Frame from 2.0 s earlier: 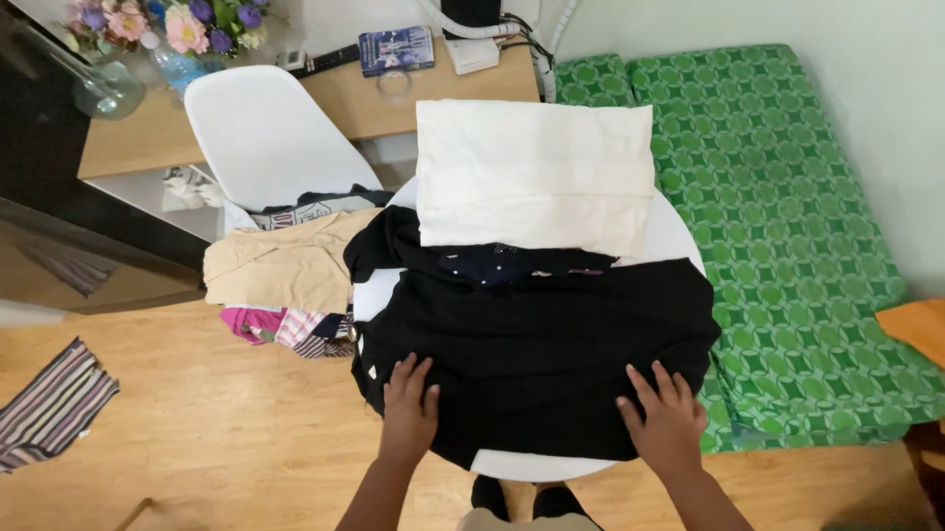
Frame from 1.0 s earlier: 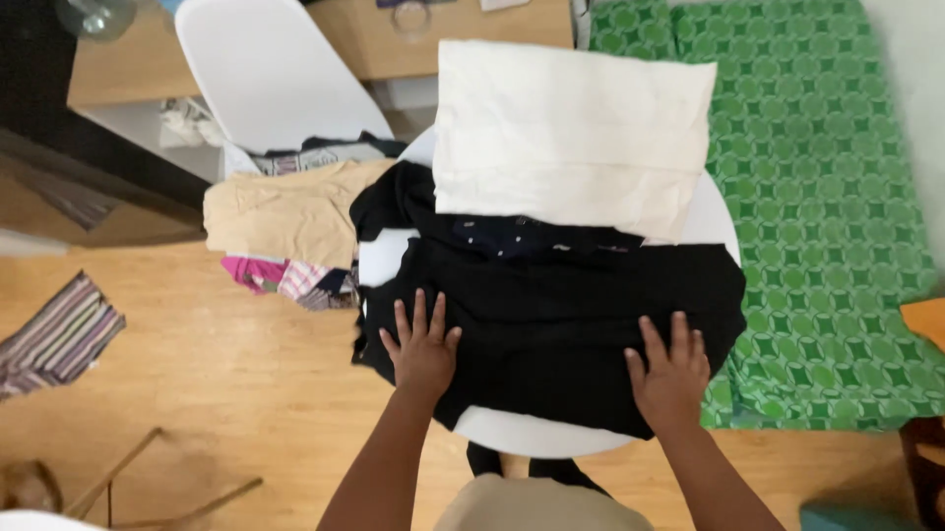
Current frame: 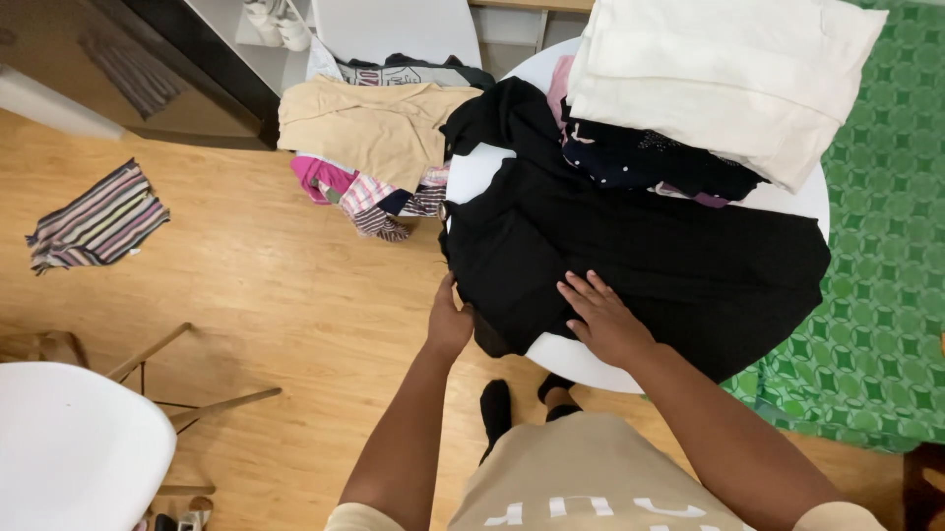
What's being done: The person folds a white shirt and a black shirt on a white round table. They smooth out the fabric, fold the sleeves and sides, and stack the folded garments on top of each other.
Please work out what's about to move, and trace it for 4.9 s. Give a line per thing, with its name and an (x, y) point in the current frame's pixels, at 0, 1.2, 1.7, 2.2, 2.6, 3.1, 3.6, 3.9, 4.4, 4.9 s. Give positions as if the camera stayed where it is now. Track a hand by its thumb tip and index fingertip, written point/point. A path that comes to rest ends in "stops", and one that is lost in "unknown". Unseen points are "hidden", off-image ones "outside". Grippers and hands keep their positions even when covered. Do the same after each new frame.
black long-sleeved shirt: (628, 268) (660, 279) (664, 280) (651, 282) (644, 277) (664, 287) (654, 298) (655, 300) (648, 321) (655, 310)
left hand: (467, 304)/(452, 270) (621, 338)/(621, 316) (618, 315)/(611, 306) (579, 279)/(572, 251) (570, 307)/(579, 270) (563, 212)/(562, 201) (556, 196)/(517, 195) (543, 201)/(530, 194) (513, 325)/(510, 301) (574, 339)/(576, 297)
right hand: (571, 323)/(561, 284) (627, 355)/(629, 341) (729, 360)/(718, 343) (785, 333)/(786, 316) (745, 340)/(741, 313) (832, 278)/(846, 249) (799, 265)/(831, 233) (816, 271)/(818, 264) (810, 362)/(815, 347) (699, 350)/(715, 316)

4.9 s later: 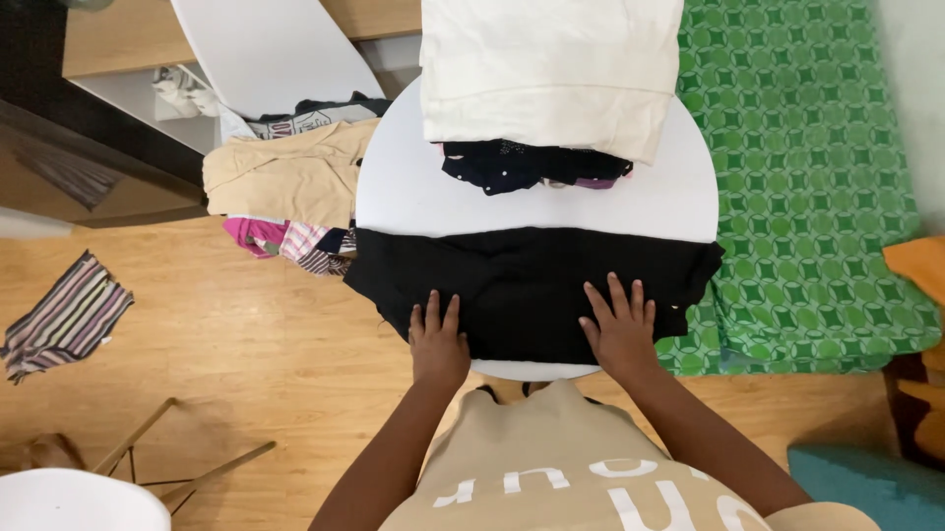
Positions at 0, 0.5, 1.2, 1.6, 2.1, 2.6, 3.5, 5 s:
black long-sleeved shirt: (532, 292) (533, 271) (509, 255) (493, 248) (500, 245) (484, 246) (498, 214) (571, 230)
left hand: (463, 338)/(455, 297) (468, 330)/(461, 286) (374, 299)/(379, 286) (346, 271)/(331, 257) (345, 258)/(361, 272) (314, 230)/(316, 220) (418, 306)/(446, 256) (466, 243)/(479, 232)
right hand: (582, 320)/(588, 285) (598, 281)/(596, 249) (487, 297)/(473, 289) (414, 305)/(400, 279) (414, 310)/(409, 294) (409, 308)/(406, 293) (449, 278)/(452, 251) (780, 229)/(801, 202)

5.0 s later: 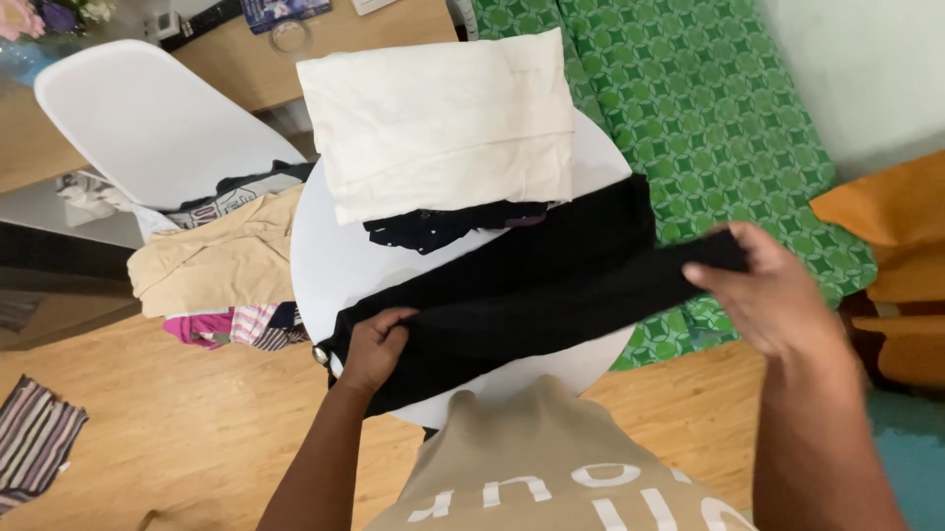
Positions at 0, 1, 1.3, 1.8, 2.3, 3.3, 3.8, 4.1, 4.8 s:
black long-sleeved shirt: (502, 302) (474, 307) (464, 309) (441, 311) (500, 322) (467, 346) (454, 347) (456, 346) (429, 331)
left hand: (403, 330)/(414, 314) (392, 352)/(376, 309) (454, 339)/(436, 300) (476, 359)/(462, 316) (462, 333)/(462, 311) (421, 337)/(406, 336) (370, 354)/(320, 334) (457, 379)/(433, 341) (408, 377)/(384, 339)
right hand: (695, 273)/(708, 245) (588, 286)/(591, 253) (598, 258)/(622, 233) (531, 303)/(556, 249) (641, 268)/(644, 248) (512, 347)/(505, 324) (517, 348)/(510, 320) (504, 362)/(487, 326) (525, 355)/(511, 337)

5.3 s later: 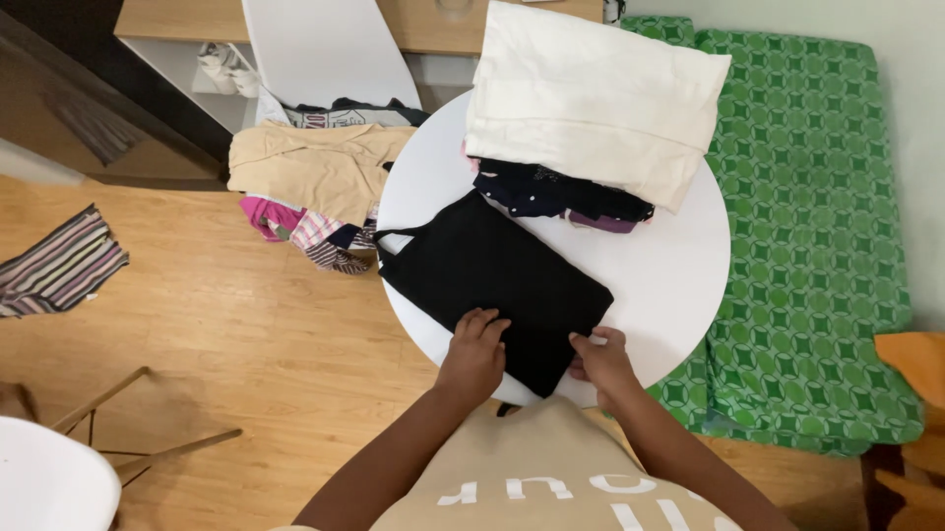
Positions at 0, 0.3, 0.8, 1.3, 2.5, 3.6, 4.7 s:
black long-sleeved shirt: (498, 291) (497, 285) (498, 307) (481, 322) (492, 323) (563, 327) (689, 267)
left hand: (499, 347)/(506, 322) (468, 372)/(476, 346) (491, 411)/(486, 334) (466, 389)/(476, 364) (449, 356)/(437, 318) (512, 365)/(528, 337) (635, 325)/(630, 299)
right hand: (572, 335)/(591, 332) (563, 325)/(560, 332) (544, 362)/(541, 360) (526, 396)/(562, 341) (527, 329)/(556, 299) (539, 362)/(547, 314) (691, 291)/(680, 254)

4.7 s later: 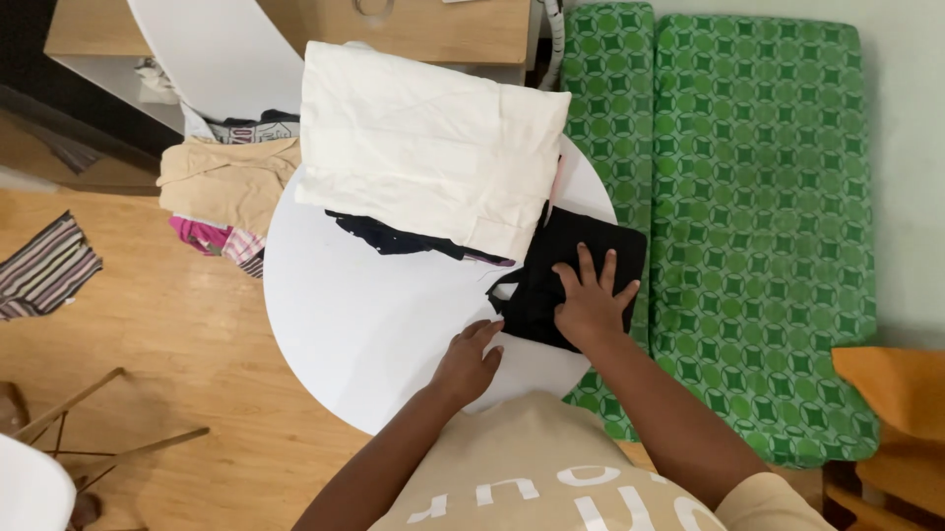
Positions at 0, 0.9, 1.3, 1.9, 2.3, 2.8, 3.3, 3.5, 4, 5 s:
black long-sleeved shirt: (579, 280) (572, 288) (592, 277) (592, 277) (592, 277) (592, 277) (592, 277) (592, 277) (592, 272) (577, 236)
folded clothes stack topped by white shirt: (431, 152) (431, 152) (431, 152) (431, 152) (449, 156) (463, 161) (414, 136) (408, 133) (398, 109) (390, 121)
left hand: (498, 351)/(499, 321) (416, 323)/(406, 274) (402, 291)/(381, 218) (496, 195)/(482, 123) (503, 176)/(492, 123) (511, 169)/(496, 108) (462, 141)/(448, 88) (459, 137)/(445, 83) (457, 140)/(444, 90) (502, 320)/(528, 291)
right hand: (565, 310)/(558, 271) (499, 339)/(506, 298) (503, 355)/(507, 324) (572, 253)/(564, 240) (578, 204)/(577, 189) (556, 176)/(544, 175) (518, 154)/(512, 157) (520, 152)/(511, 152) (557, 226)/(558, 209) (555, 275)/(579, 248)

